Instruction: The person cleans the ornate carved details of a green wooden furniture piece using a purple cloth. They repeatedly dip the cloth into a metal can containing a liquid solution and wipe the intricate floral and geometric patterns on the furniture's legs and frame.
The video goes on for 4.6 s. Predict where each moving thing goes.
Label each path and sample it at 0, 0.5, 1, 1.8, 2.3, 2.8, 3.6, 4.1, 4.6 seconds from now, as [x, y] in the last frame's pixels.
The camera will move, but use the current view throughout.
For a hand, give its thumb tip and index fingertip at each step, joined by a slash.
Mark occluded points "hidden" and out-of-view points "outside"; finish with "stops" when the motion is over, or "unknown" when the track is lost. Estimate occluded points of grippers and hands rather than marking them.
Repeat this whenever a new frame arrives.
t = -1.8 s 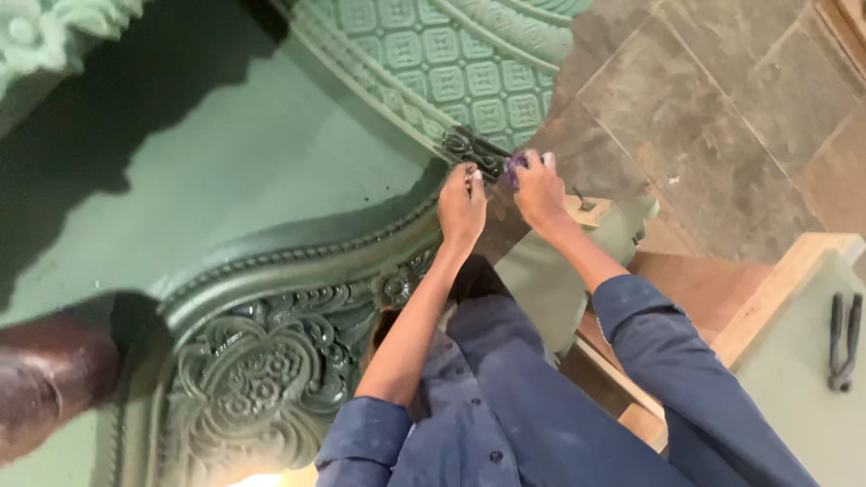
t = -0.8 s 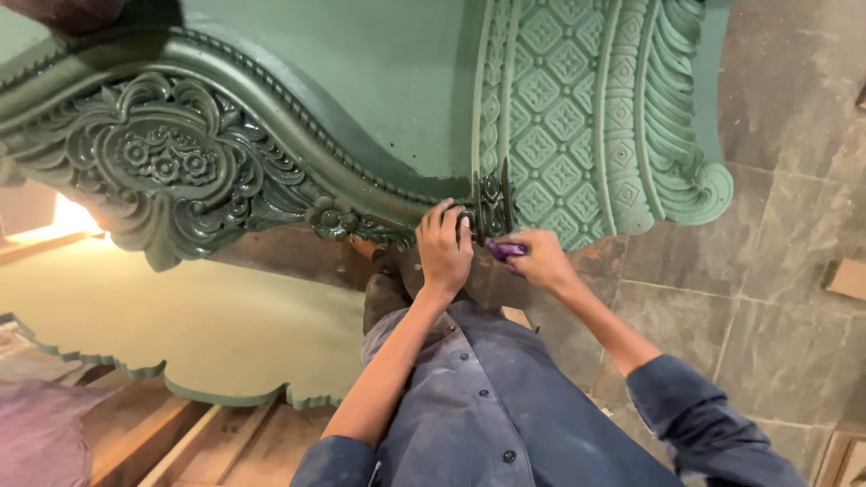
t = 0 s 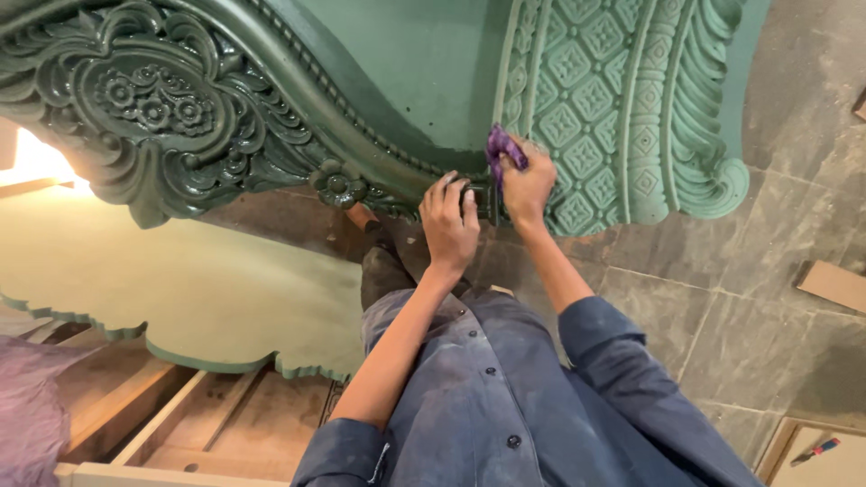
purple cloth: [503, 149] [439, 204] [420, 196] [358, 97] [448, 165] [204, 9] [267, 72] [356, 152] [356, 164]
left hand: [469, 195]/[464, 184] [429, 200]/[427, 188] [358, 207]/[355, 195] [319, 202]/[317, 193] [303, 188]/[302, 179] [283, 177]/[274, 163] [288, 189]/[276, 178] [307, 204]/[296, 196] [307, 209]/[295, 200]
right hand: [503, 159]/[508, 141] [446, 208]/[436, 192] [425, 209]/[413, 189] [363, 114]/[358, 78] [446, 176]/[446, 150] [214, 16]/outside [298, 91]/[259, 74] [378, 169]/[353, 154] [360, 170]/[349, 160]

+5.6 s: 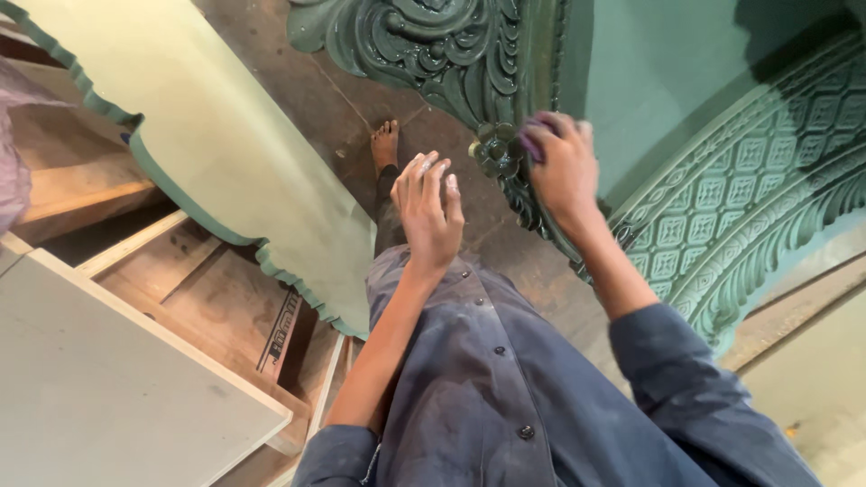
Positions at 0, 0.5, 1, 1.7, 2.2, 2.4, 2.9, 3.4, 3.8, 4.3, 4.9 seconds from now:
purple cloth: [534, 137] [553, 207] [523, 203] [510, 235] [541, 159] [533, 97] outside outside outside outside outside
left hand: [451, 178]/[445, 161] [472, 189]/[468, 171] [484, 202]/[485, 183] [492, 149]/[500, 132] [520, 175]/[520, 141] [509, 119]/[520, 88] outside outside outside outside outside
right hand: [531, 145]/[524, 130] [546, 223]/[541, 200] [516, 209]/[529, 194] [510, 236]/[524, 228] [562, 164]/[559, 141] [587, 102]/[558, 67] outside outside outside outside outside

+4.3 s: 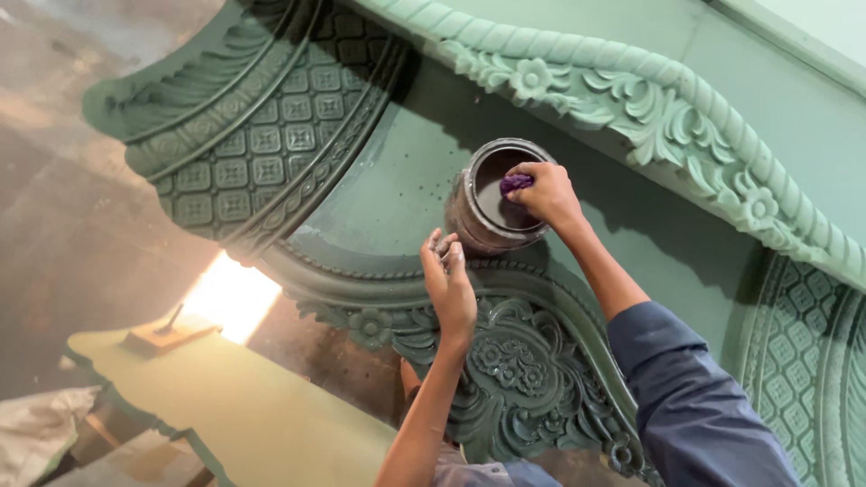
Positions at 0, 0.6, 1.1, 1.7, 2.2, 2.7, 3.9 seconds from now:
purple cloth: [516, 184] [523, 160] [506, 176] [536, 143] [545, 164] [573, 141] outside
left hand: [453, 242]/[440, 225] [443, 241]/[436, 226] [445, 242]/[436, 226] [450, 243]/[441, 229] [448, 248]/[439, 234] [459, 261]/[449, 246] [657, 435]/[652, 420]
right hand: [508, 194]/[507, 172] [522, 171]/[518, 131] [502, 191]/[499, 166] [531, 151]/[525, 128] [541, 174]/[538, 156] [572, 135]/[576, 116] outside

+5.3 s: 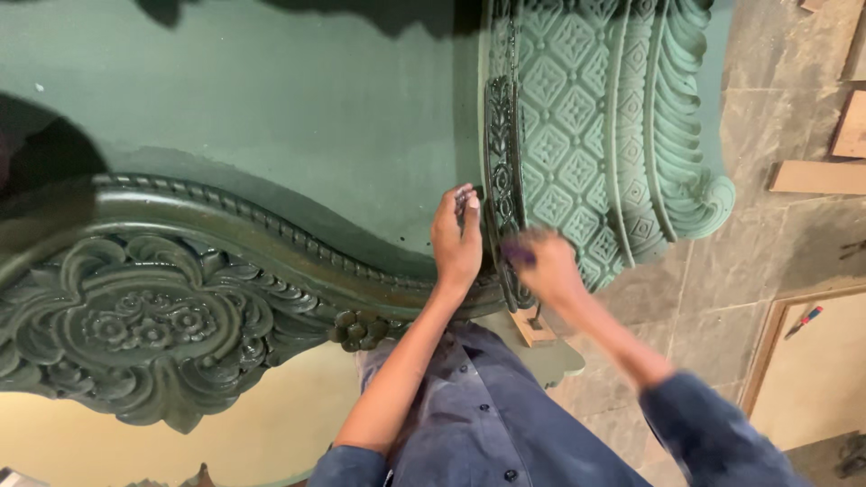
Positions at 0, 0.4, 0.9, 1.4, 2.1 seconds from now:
purple cloth: [516, 252] [506, 197] [533, 118] [535, 208] [548, 103]
left hand: [471, 197]/[468, 185] [460, 197]/[455, 184] [459, 195]/[453, 183] [456, 190]/[450, 177] [453, 183]/[449, 167]
right hand: [513, 255]/[505, 243] [506, 217]/[497, 192] [524, 136]/[529, 118] [527, 208]/[532, 194] [541, 111]/[536, 99]

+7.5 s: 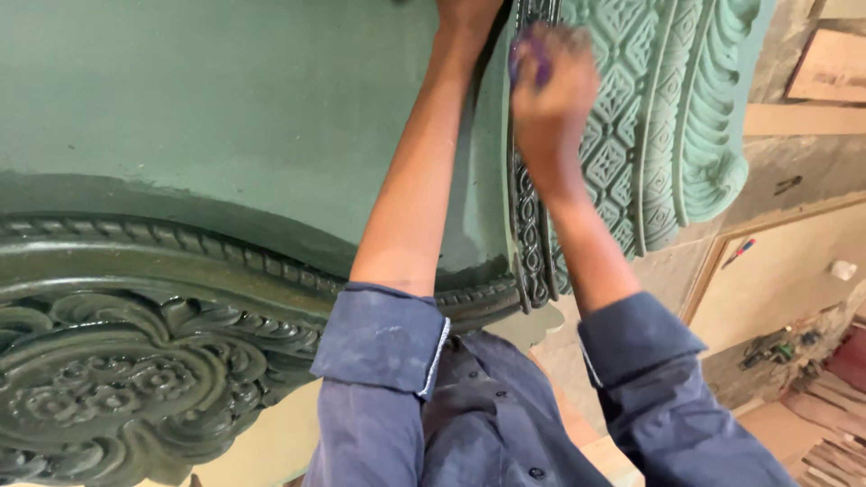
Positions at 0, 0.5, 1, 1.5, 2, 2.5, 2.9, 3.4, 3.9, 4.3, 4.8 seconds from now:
purple cloth: [530, 57] [540, 66] [526, 149] [538, 178] [545, 198] [539, 222] [549, 183] [569, 120] [572, 119] [596, 156] [563, 280]
right hand: [534, 59]/[537, 51] [541, 85]/[538, 69] [526, 156]/[522, 143] [538, 196]/[532, 178] [546, 203]/[547, 196] [542, 223]/[533, 204] [569, 214]/[545, 201] [590, 166]/[576, 154] [594, 141]/[582, 132] [594, 173]/[573, 150] [578, 265]/[575, 257]

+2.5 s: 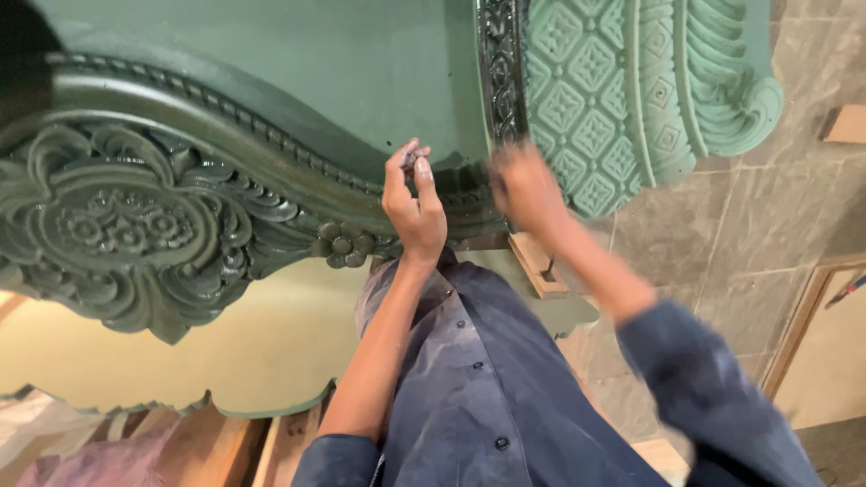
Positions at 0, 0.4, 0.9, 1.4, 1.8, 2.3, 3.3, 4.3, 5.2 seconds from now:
purple cloth: [497, 176] [512, 139] [537, 79] [536, 75] [529, 90] [445, 170] [209, 231] [105, 97] [22, 160]
left hand: [417, 160]/[412, 139] [404, 167]/[396, 146] [397, 163]/[386, 142] [385, 163]/[375, 140] [410, 151]/[396, 124] [404, 189]/[395, 179] [161, 221]/[138, 152] [91, 130]/[66, 81] [5, 193]/outside
right hand: [500, 178]/[492, 157] [529, 173]/[507, 157] [555, 127]/[544, 116] [555, 99]/[546, 90] [527, 107]/[509, 84] [457, 154]/[451, 142] [207, 202]/[218, 187] [106, 138]/[87, 44] outside

